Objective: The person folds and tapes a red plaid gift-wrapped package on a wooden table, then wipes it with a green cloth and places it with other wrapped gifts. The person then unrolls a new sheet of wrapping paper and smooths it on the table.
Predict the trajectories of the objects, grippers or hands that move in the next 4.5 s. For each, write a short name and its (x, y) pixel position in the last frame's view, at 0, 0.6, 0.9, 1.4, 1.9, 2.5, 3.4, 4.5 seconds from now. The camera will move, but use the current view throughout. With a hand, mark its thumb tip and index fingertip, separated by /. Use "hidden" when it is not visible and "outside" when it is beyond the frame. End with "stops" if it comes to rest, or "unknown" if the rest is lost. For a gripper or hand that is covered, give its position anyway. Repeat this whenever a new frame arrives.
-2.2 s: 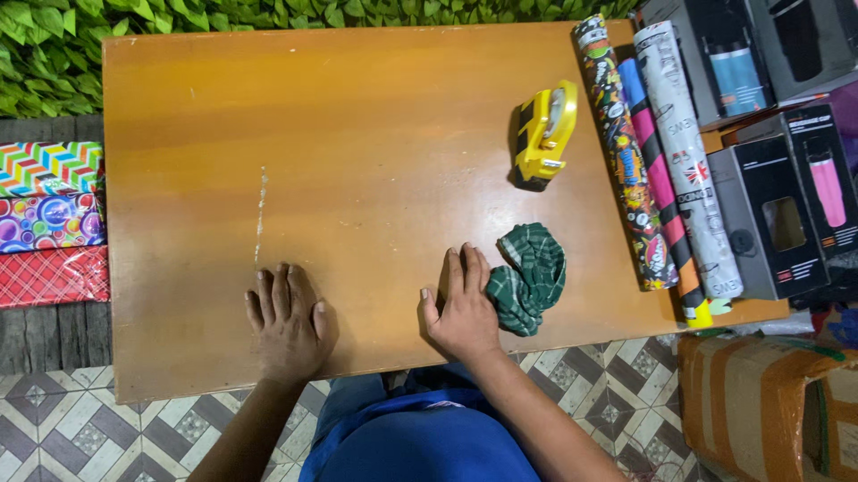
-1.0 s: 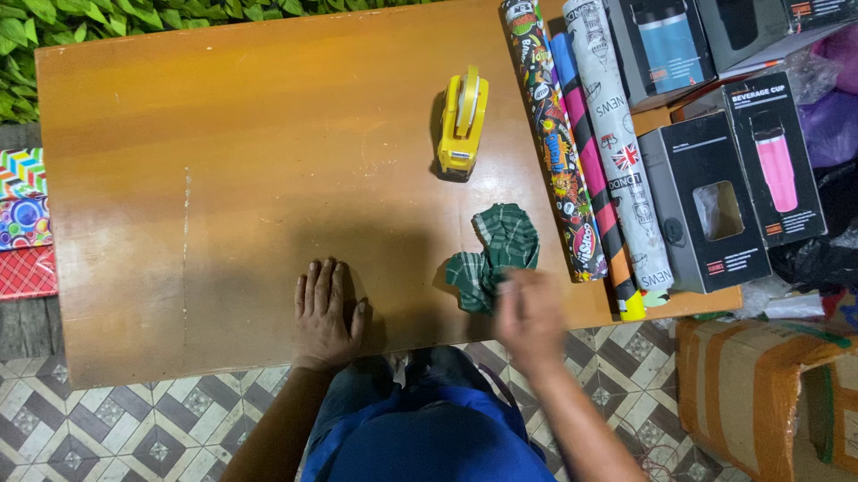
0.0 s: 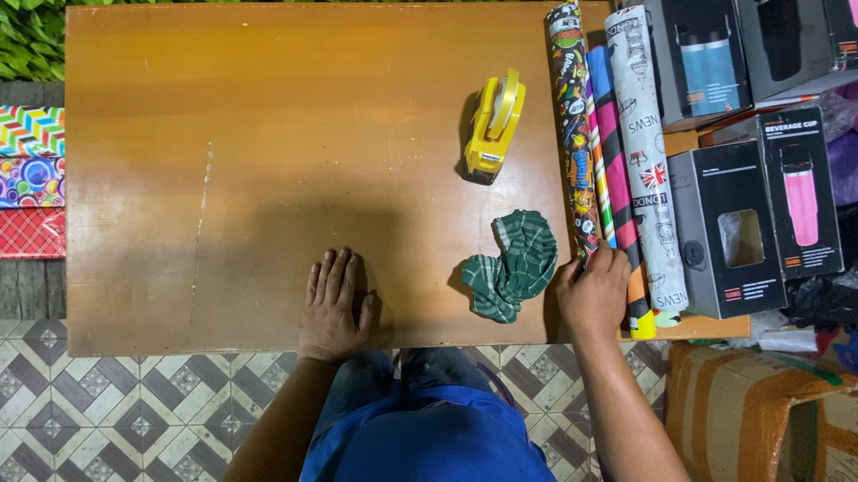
black comic-print wrapping paper: (574, 134) (578, 164) (329, 214) (270, 232) (261, 220) (242, 222) (248, 209) (242, 201)
left hand: (369, 295)/(350, 254) (369, 294)/(350, 252) (335, 276)/(363, 268) (281, 285)/(297, 288) (245, 288)/(260, 282) (189, 282)/(202, 277) (147, 277)/(136, 266) (114, 270)/(86, 247)
right hand: (576, 262)/(602, 242) (564, 286)/(547, 277) (398, 310)/(380, 316) (292, 330)/(315, 293) (272, 308)/(291, 266) (253, 336)/(245, 308) (378, 280)/(371, 241) (405, 261)/(423, 236)

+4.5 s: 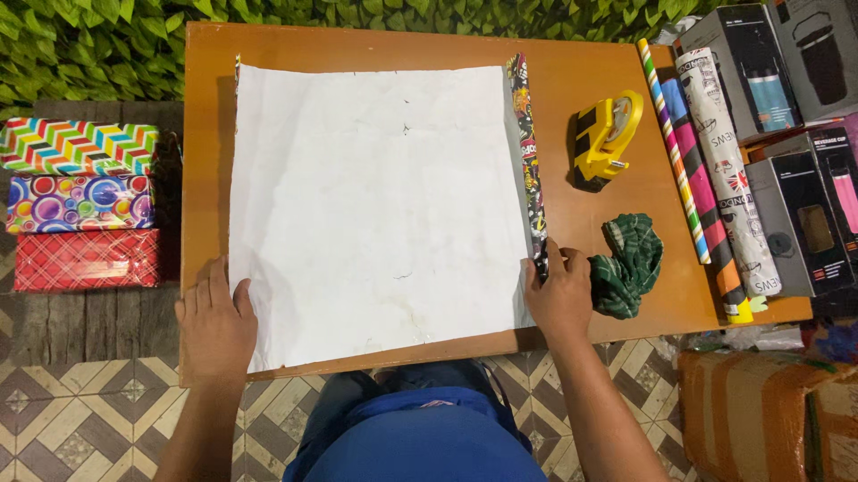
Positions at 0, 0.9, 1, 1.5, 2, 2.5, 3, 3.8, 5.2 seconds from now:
black comic-print wrapping paper: (385, 212) (388, 214) (389, 214) (402, 210) (431, 207) (447, 202) (454, 203) (460, 212) (406, 224)
yellow tape dispenser: (605, 139) (605, 139) (605, 139) (605, 139) (605, 139) (605, 142) (584, 144) (585, 154) (564, 166)
green plaid cloth: (625, 265) (625, 265) (625, 265) (625, 265) (625, 265) (625, 265) (625, 265) (625, 265) (431, 303)
left hand: (245, 283)/(219, 259) (235, 289)/(225, 271) (235, 290)/(225, 269) (464, 270)/(450, 230) (543, 242)/(552, 198) (544, 246)/(552, 200) (551, 236)/(546, 197) (436, 289)/(409, 260) (261, 330)/(237, 312)
right hand: (533, 265)/(552, 241) (566, 240)/(576, 230) (570, 240)/(583, 231) (565, 241)/(588, 221) (567, 238)/(589, 217) (573, 171)/(592, 170) (552, 183)/(571, 172) (548, 195)/(579, 181) (446, 313)/(458, 269)

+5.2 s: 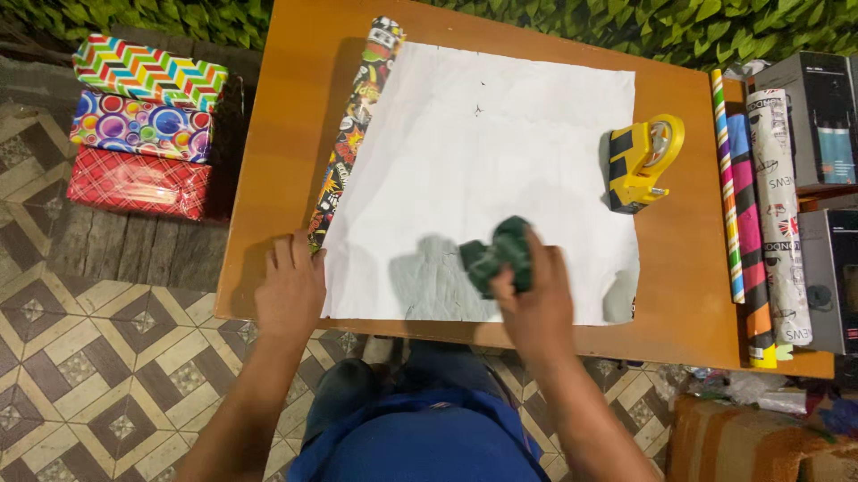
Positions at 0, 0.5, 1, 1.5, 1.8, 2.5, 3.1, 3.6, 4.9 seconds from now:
black comic-print wrapping paper: (476, 185) (480, 177) (486, 180) (466, 181) (470, 184) (500, 181) (495, 177) (490, 180) (493, 184)
green plaid cloth: (497, 258) (615, 265) (469, 250) (455, 261) (462, 262) (464, 259) (464, 263) (464, 263) (445, 263)
left hand: (319, 256)/(301, 233) (313, 268)/(301, 228) (319, 274)/(310, 231) (319, 275)/(304, 250) (318, 272)/(305, 252) (373, 266)/(356, 243) (356, 261)/(344, 247) (347, 250)/(334, 231) (326, 237)/(320, 241)
right hand: (506, 273)/(528, 232) (606, 283)/(615, 246) (478, 270)/(468, 230) (429, 281)/(442, 241) (435, 278)/(446, 241) (427, 274)/(437, 237) (383, 241)/(383, 249) (352, 233)/(352, 241) (411, 265)/(422, 238)

